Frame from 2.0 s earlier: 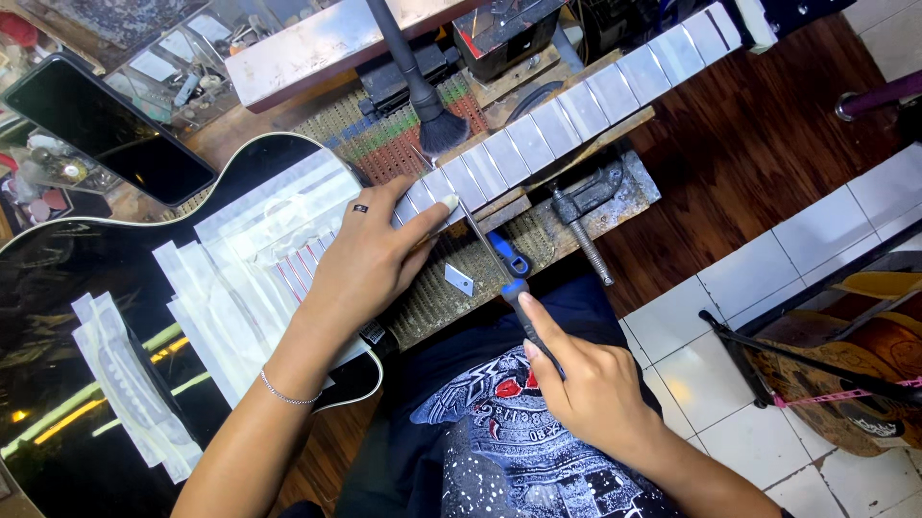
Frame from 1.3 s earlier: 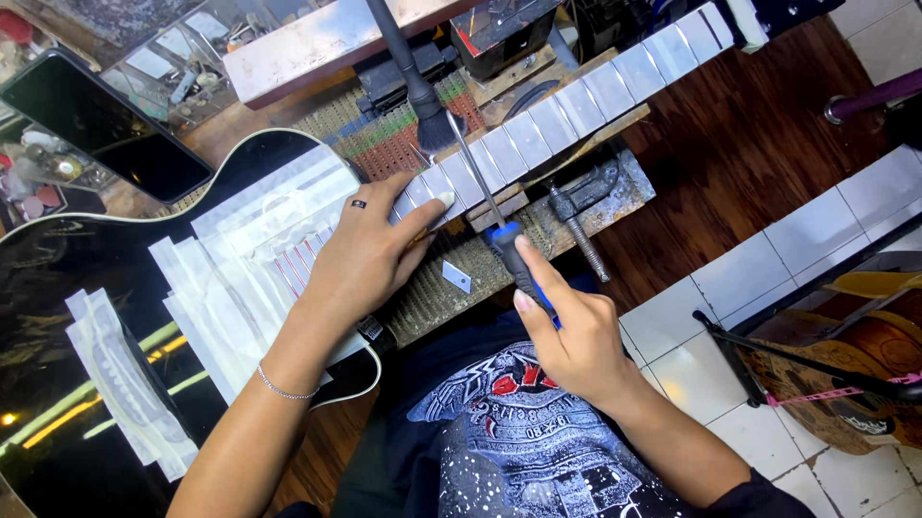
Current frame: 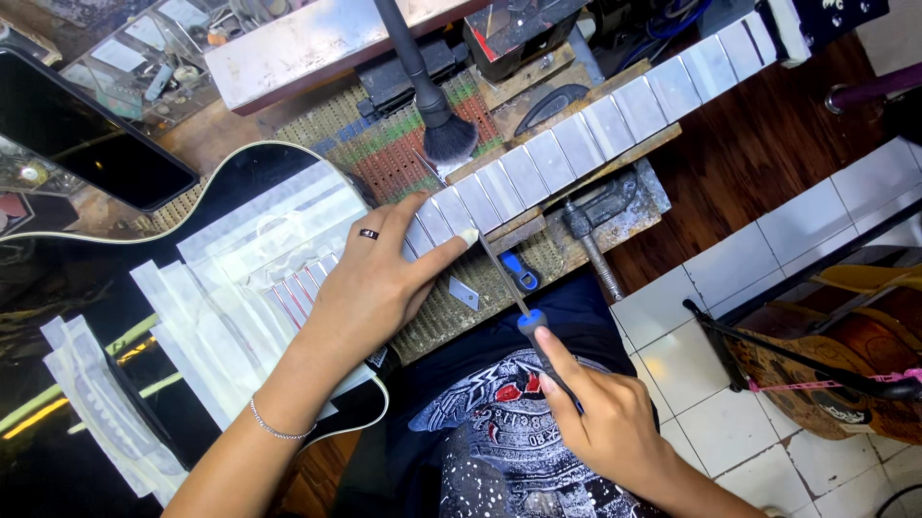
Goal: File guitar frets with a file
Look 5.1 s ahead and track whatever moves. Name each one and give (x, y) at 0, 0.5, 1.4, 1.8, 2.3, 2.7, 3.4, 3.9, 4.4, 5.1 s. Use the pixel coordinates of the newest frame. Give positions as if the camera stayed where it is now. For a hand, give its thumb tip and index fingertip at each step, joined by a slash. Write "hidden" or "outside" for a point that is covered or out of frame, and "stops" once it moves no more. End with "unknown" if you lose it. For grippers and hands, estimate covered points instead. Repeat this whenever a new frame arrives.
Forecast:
metal file with blue and gray handle: (530, 319) (521, 303) (530, 321) (524, 309) (520, 306) (522, 305) (514, 294) (518, 279) (515, 295) (541, 308)
right hand: (549, 380)/(545, 332) (537, 361)/(533, 314) (545, 375)/(546, 337) (543, 366)/(541, 325) (537, 360)/(534, 318) (538, 360)/(538, 316) (527, 346)/(525, 305) (534, 341)/(531, 295) (527, 344)/(525, 310) (572, 368)/(565, 312)

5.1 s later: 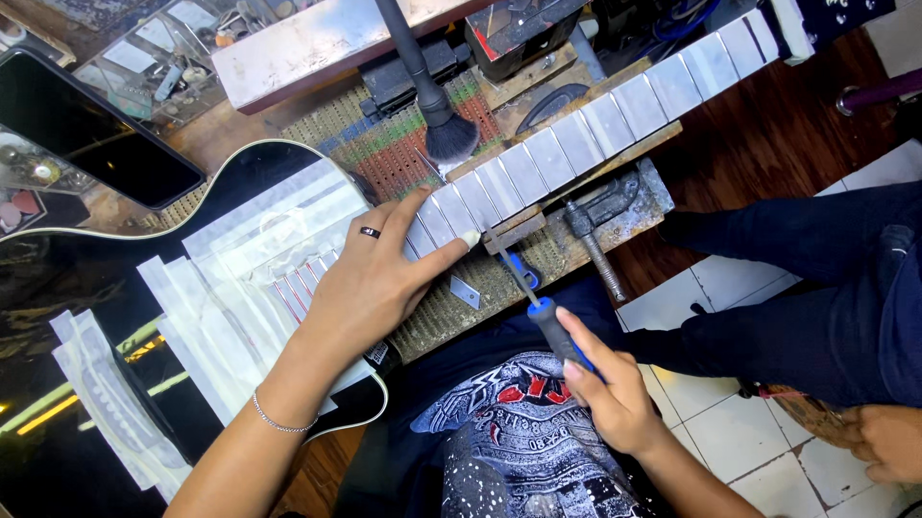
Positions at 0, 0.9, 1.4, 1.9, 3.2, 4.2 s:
metal file with blue and gray handle: (540, 308) (523, 296) (522, 293) (520, 286) (527, 281) (516, 278)
right hand: (570, 368)/(564, 312) (547, 356)/(543, 301) (544, 355)/(540, 299) (547, 346)/(540, 290) (575, 333)/(553, 284) (547, 335)/(531, 283)

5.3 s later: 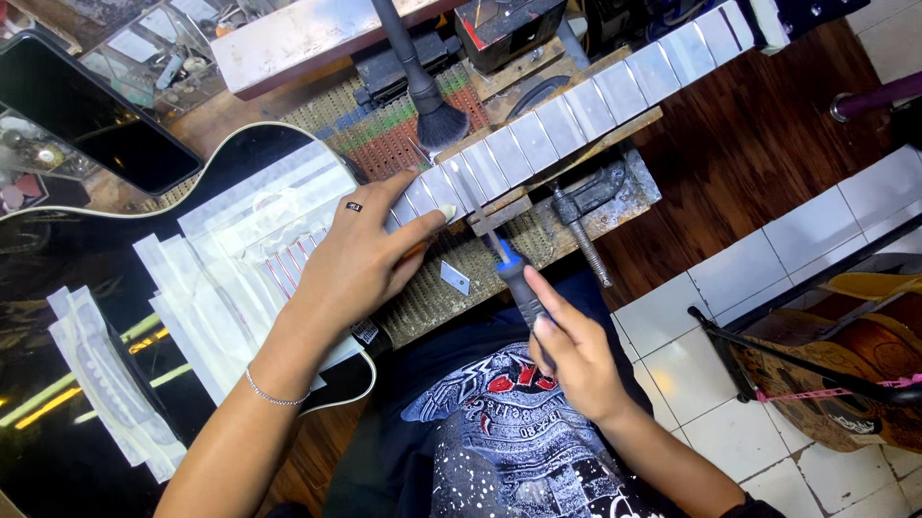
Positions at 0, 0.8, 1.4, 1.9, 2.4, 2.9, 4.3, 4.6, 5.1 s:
metal file with blue and gray handle: (509, 266) (511, 300) (514, 306) (578, 318) (538, 311) (523, 303) (516, 278) (515, 295) (590, 321)
left hand: (422, 241)/(438, 215) (420, 249)/(448, 225) (418, 251)/(447, 225) (423, 246)/(432, 199) (434, 242)/(440, 209) (411, 243)/(449, 222) (416, 245)/(451, 226) (416, 245)/(452, 225) (433, 245)/(417, 189)
right hand: (541, 324)/(532, 271) (525, 351)/(519, 314) (534, 363)/(530, 315) (581, 375)/(606, 329) (569, 359)/(560, 311) (551, 361)/(543, 307) (553, 333)/(540, 278) (539, 354)/(535, 301) (596, 371)/(607, 332)

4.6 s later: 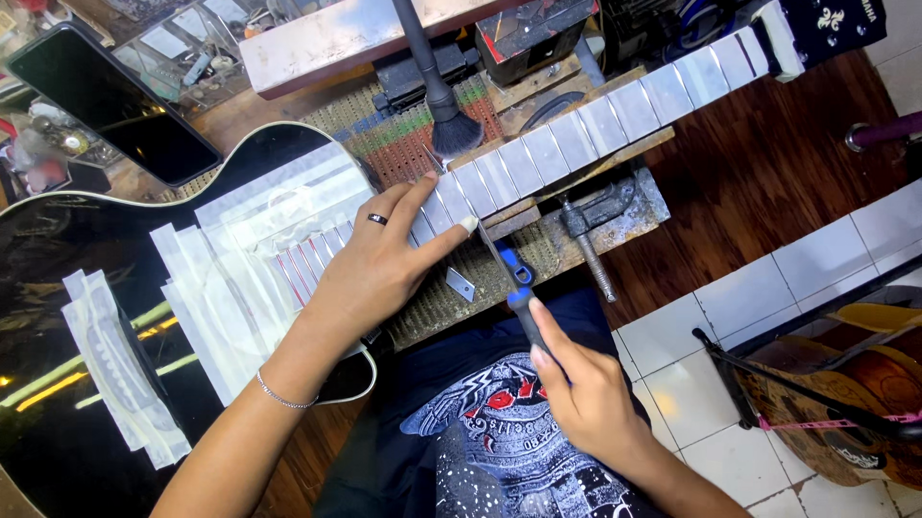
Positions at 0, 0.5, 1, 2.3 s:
metal file with blue and gray handle: (519, 298) (593, 330) (552, 318) (506, 299)
left hand: (423, 244)/(460, 225) (440, 245)/(427, 189) (436, 246)/(429, 221) (429, 248)/(435, 230)
right hand: (540, 358)/(539, 305) (597, 380)/(609, 342) (571, 374)/(571, 327) (537, 354)/(529, 300)

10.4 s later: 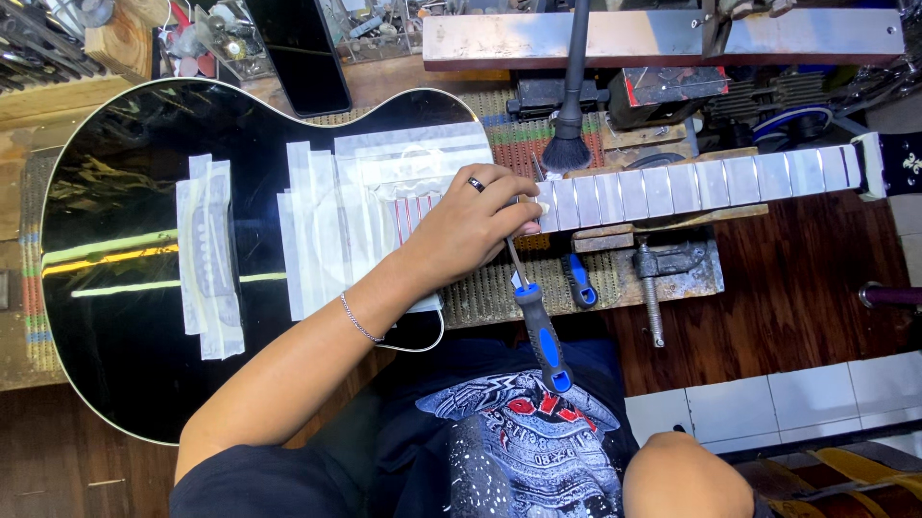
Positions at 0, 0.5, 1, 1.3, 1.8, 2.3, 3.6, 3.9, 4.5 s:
metal file with blue and gray handle: (526, 294) (525, 294) (526, 296) (528, 296) (530, 297) (555, 317) (617, 328) (603, 335) (600, 335)
left hand: (538, 226)/(538, 211) (536, 228)/(535, 214) (537, 222)/(534, 212) (536, 221)/(537, 212) (540, 227)/(541, 214) (549, 234)/(557, 191) (521, 230)/(573, 221) (504, 234)/(577, 227) (506, 238)/(579, 230)

